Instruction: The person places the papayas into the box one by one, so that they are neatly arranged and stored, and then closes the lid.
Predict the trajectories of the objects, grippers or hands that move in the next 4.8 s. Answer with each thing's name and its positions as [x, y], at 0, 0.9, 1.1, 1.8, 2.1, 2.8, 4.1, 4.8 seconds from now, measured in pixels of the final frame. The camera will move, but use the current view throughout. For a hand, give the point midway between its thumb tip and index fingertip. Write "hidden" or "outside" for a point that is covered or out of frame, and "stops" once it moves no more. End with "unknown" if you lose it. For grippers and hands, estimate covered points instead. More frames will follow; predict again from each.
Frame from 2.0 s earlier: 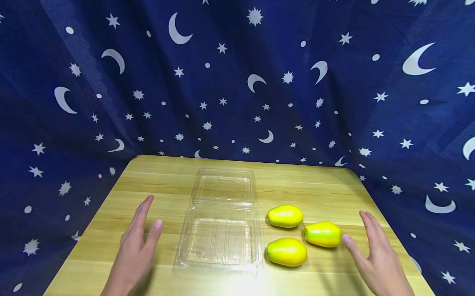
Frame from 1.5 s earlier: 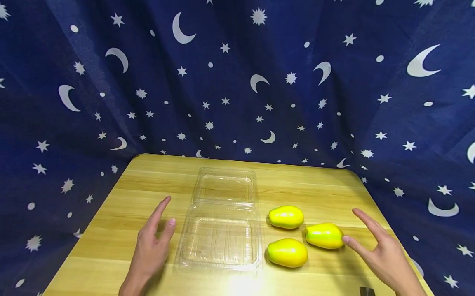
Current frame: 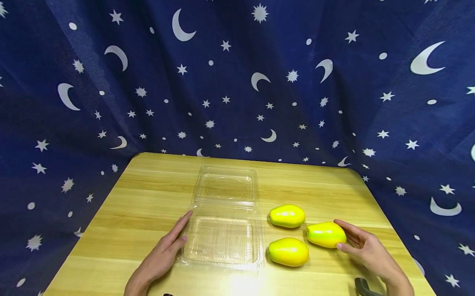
yellow-green papaya: [326, 234] [329, 231] [326, 228] [310, 214] [299, 214] [268, 216] [217, 232] [209, 243]
right hand: [344, 234] [346, 232] [344, 228] [328, 215] [316, 215] [284, 219] [229, 234] [220, 246]

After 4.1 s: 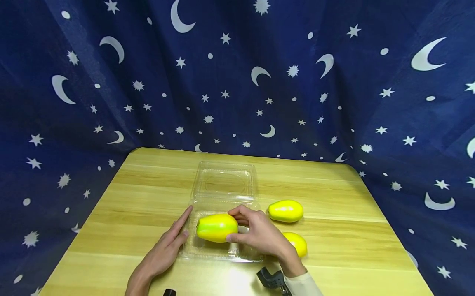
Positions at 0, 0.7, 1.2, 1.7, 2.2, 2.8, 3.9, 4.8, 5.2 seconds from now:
yellow-green papaya: [217, 228] [209, 239] stops
right hand: [230, 230] [220, 242] [217, 244] [220, 239] [232, 231] [259, 227] [307, 237] [304, 242] [303, 244]

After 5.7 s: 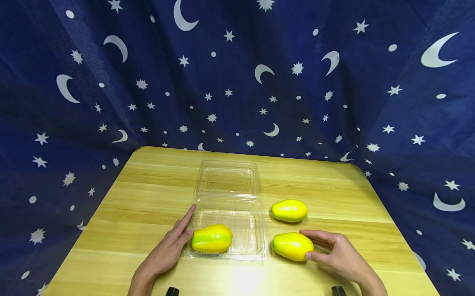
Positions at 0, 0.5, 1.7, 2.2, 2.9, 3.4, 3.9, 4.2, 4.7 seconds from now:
yellow-green papaya: [293, 246] [295, 239] [278, 216] [268, 208] [249, 205] [230, 208] [221, 211] stops
right hand: [309, 246] [311, 240] [296, 216] [285, 209] [263, 205] [244, 208] [233, 210] [230, 211] [228, 211]

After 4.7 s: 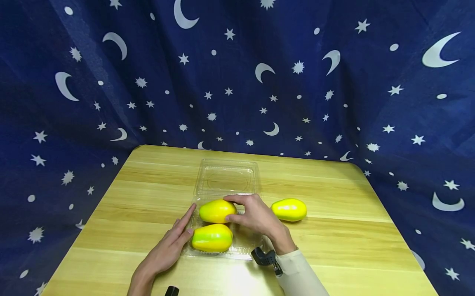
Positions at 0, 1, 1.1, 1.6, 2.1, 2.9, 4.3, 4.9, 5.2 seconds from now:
right hand: [228, 210] [222, 212] [223, 212] [224, 214] [230, 212] [272, 209] [320, 214] [313, 210] [311, 210]

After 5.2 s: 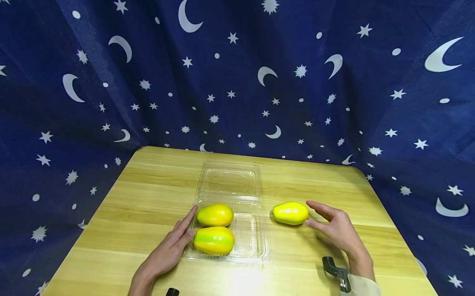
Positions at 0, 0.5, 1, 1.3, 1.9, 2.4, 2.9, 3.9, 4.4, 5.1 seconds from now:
yellow-green papaya: [290, 213] [290, 213] [290, 214] [291, 214] [290, 213] [287, 212] [280, 214] [267, 215] [259, 218] [251, 227]
right hand: [313, 213] [308, 213] [308, 214] [308, 214] [308, 213] [306, 212] [299, 214] [284, 213] [276, 214] [262, 219]

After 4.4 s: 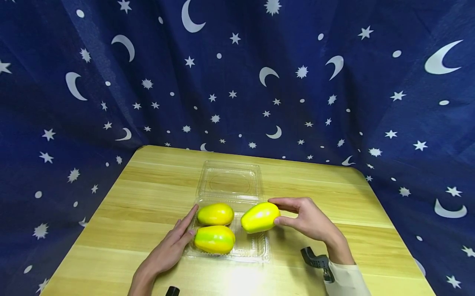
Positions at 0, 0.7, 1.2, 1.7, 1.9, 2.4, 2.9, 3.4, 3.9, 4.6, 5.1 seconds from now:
yellow-green papaya: [260, 217] [251, 226] [248, 233] [246, 232] [247, 231] [248, 234] [248, 234] [248, 234] [249, 233] [245, 231] [254, 222]
right hand: [276, 213] [263, 219] [255, 224] [252, 220] [252, 219] [254, 219] [259, 222] [262, 231] [258, 235] [251, 235] [263, 224]

